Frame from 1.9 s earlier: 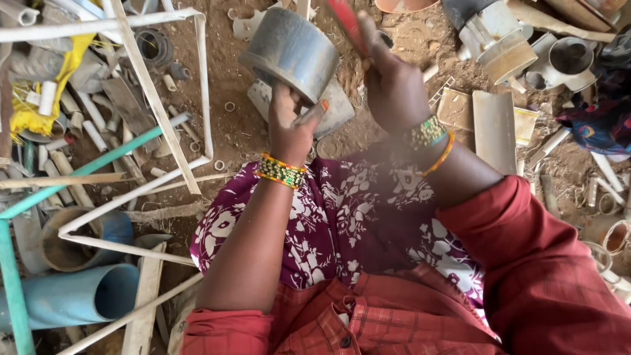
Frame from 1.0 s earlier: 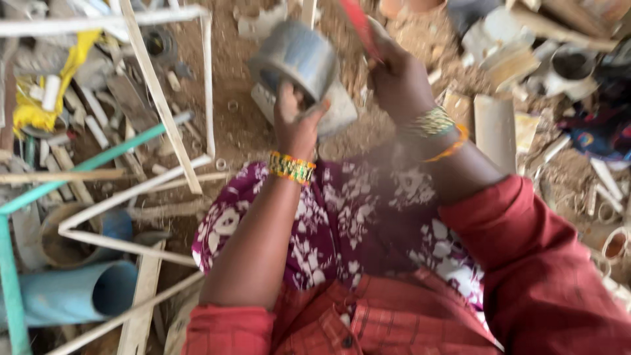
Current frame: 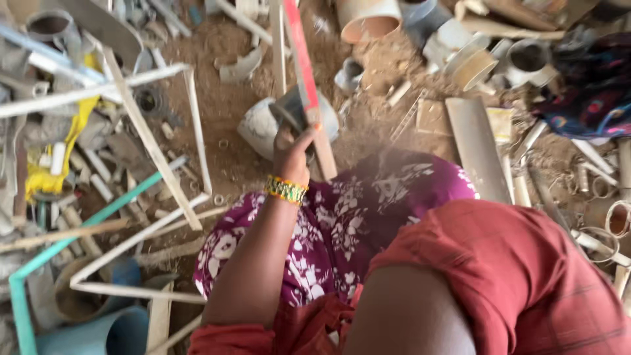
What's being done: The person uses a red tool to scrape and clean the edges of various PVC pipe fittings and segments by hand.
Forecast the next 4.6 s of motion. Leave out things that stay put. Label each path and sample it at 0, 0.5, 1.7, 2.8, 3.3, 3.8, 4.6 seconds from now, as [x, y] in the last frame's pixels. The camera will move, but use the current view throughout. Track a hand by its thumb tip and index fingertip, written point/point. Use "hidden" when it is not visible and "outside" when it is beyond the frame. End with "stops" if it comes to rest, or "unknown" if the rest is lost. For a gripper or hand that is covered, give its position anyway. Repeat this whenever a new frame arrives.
gray PVC reducer bushing: [294, 108] [288, 124] [274, 103] [272, 108] [262, 102] [261, 106] [261, 109]
long red scraping blade: [309, 87] [306, 83] [309, 120] [318, 114] [286, 81] [284, 89] [272, 131]
left hand: [317, 128]/[310, 111] [314, 132]/[316, 123] [301, 138]/[282, 107] [292, 144]/[270, 114] [293, 138]/[267, 111] [289, 138]/[262, 113] [286, 138]/[261, 114]
right hand: [366, 187]/[356, 170] [383, 146]/[379, 129] [315, 150]/[298, 106] [346, 126]/[312, 87] [320, 144]/[307, 106] [325, 133]/[304, 110] [307, 151]/[290, 120]

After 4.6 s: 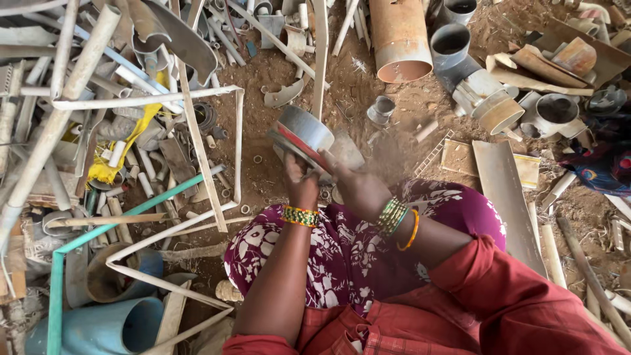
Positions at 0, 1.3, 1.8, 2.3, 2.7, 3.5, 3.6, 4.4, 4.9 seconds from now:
gray PVC reducer bushing: [302, 134] [329, 143] [308, 148] [304, 142] [302, 141] [304, 142] [299, 141] [298, 142] [304, 139]
long red scraping blade: [312, 154] [348, 111] [319, 151] [339, 112] [327, 123] [305, 159] [316, 131] [325, 128] [303, 150]
left hand: [322, 161]/[301, 139] [340, 177]/[324, 145] [333, 168]/[319, 146] [328, 168]/[309, 143] [330, 170]/[312, 143] [322, 166]/[302, 142] [324, 171]/[306, 145] [323, 171]/[304, 150] [324, 170]/[311, 148]
right hand: [341, 174]/[328, 145] [351, 152]/[358, 116] [349, 168]/[332, 154] [365, 148]/[355, 122] [357, 184]/[340, 142] [349, 176]/[326, 152] [348, 161]/[340, 143] [356, 157]/[342, 131] [345, 170]/[337, 160]

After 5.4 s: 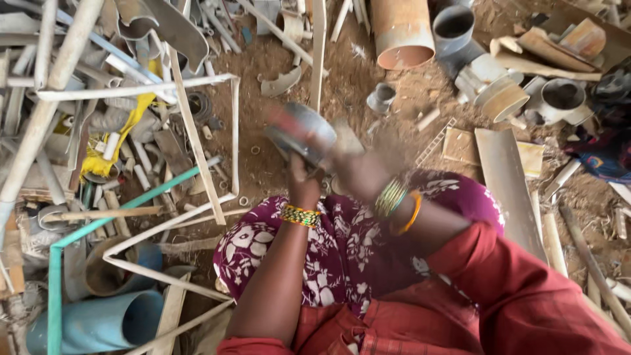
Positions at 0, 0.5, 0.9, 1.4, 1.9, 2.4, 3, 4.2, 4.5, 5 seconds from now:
gray PVC reducer bushing: [302, 132] [297, 125] [295, 126] [325, 130] [305, 124] stops
long red scraping blade: [308, 136] [329, 107] [307, 143] [363, 111] [307, 140] [326, 105] [321, 107] [312, 133] [338, 105] [333, 101]
left hand: [322, 160]/[307, 135] [315, 158]/[295, 128] [294, 145]/[279, 123] [344, 162]/[332, 138] [332, 154]/[316, 139] [328, 154]/[311, 135] [327, 158]/[310, 139] [332, 153]/[318, 145] [324, 162]/[313, 145] [330, 162]/[319, 148]
right hand: [338, 172]/[324, 135] [358, 135]/[363, 140] [343, 155]/[324, 135] [345, 140]/[364, 99] [351, 159]/[332, 133] [357, 137]/[347, 111] [348, 147]/[337, 117] [354, 156]/[335, 131] [359, 132]/[357, 104] [356, 147]/[356, 142]

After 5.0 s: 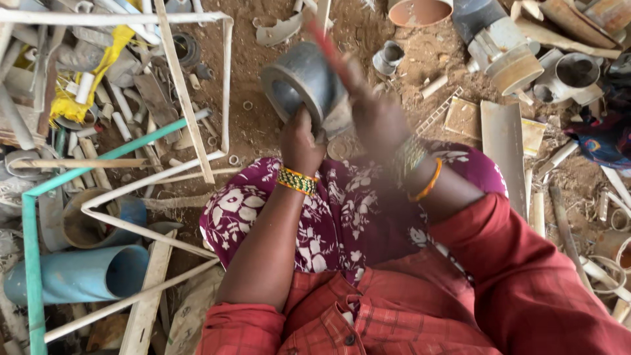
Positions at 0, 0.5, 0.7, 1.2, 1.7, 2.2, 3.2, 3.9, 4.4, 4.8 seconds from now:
long red scraping blade: [332, 57] [346, 47] [322, 78] [339, 61] [304, 98] [315, 101] [328, 63] [302, 88] [329, 66] [310, 72]
left hand: [325, 126]/[314, 110] [324, 125]/[311, 104] [329, 123]/[311, 97] [325, 126]/[303, 99] [332, 124]/[312, 95] [331, 119]/[314, 98] [326, 120]/[309, 96] [329, 121]/[307, 93] [305, 110]/[290, 81] [247, 109]/[282, 83]
right hand: [354, 112]/[354, 106] [358, 92]/[363, 61] [345, 115]/[338, 100] [364, 100]/[355, 65] [351, 123]/[340, 107] [349, 123]/[339, 107] [357, 110]/[351, 102] [347, 114]/[337, 102] [350, 100]/[347, 66] [342, 119]/[330, 103]

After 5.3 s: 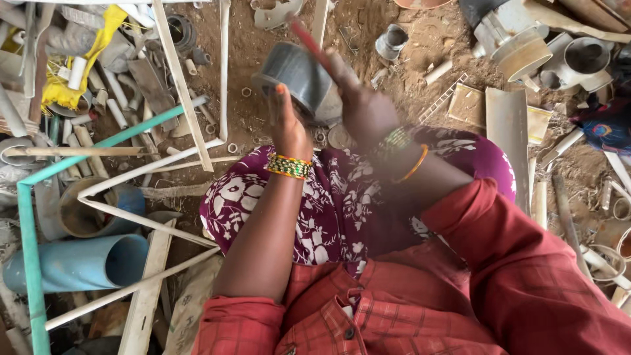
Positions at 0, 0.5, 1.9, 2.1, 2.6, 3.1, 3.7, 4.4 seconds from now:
gray PVC reducer bushing: [294, 78] [293, 80] [319, 95] [302, 90] [289, 89] [299, 80] [298, 68] [285, 80]
long red scraping blade: [315, 50] [308, 66] [358, 38] [322, 73] [309, 96] [320, 56] [299, 76] [347, 47]
left hand: [287, 107]/[280, 83] [286, 116]/[285, 89] [315, 97]/[312, 86] [285, 89]/[284, 89] [264, 87]/[260, 76] [291, 101]/[291, 84] [314, 96]/[303, 82] [248, 90]/[254, 80]
right hand: [346, 100]/[334, 67] [339, 107]/[328, 71] [363, 71]/[369, 23] [360, 85]/[342, 68] [357, 101]/[329, 87] [357, 89]/[333, 63] [348, 94]/[327, 71] [361, 76]/[359, 40]

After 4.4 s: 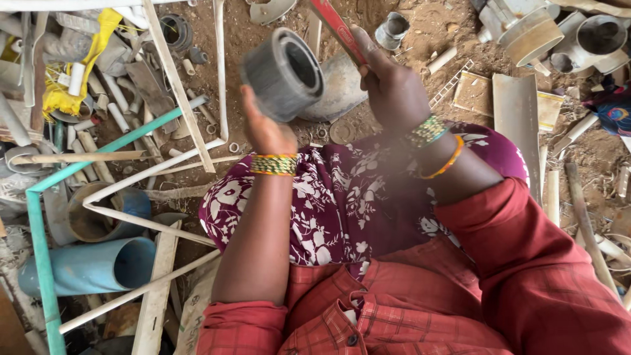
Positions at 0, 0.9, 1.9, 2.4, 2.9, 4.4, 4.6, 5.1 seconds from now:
gray PVC reducer bushing: [283, 75] [281, 82] [265, 94] [273, 101] [264, 103] [298, 122] [295, 124] [263, 103]
long red scraping blade: [344, 36] [325, 71] [328, 96] [327, 96] [346, 77] [324, 103] [322, 102] [420, 73]
left hand: [244, 88]/[251, 76] [238, 86]/[246, 64] [231, 86]/[243, 85] [227, 83]/[245, 92] [209, 93]/[231, 83] [264, 95]/[275, 104] [256, 92]/[267, 101] [207, 92]/[231, 83]
right hand: [361, 67]/[357, 28] [357, 92]/[326, 68] [354, 110]/[324, 91] [345, 147]/[332, 92] [370, 123]/[361, 70] [357, 127]/[331, 100] [356, 134]/[332, 101] [419, 64]/[414, 45]

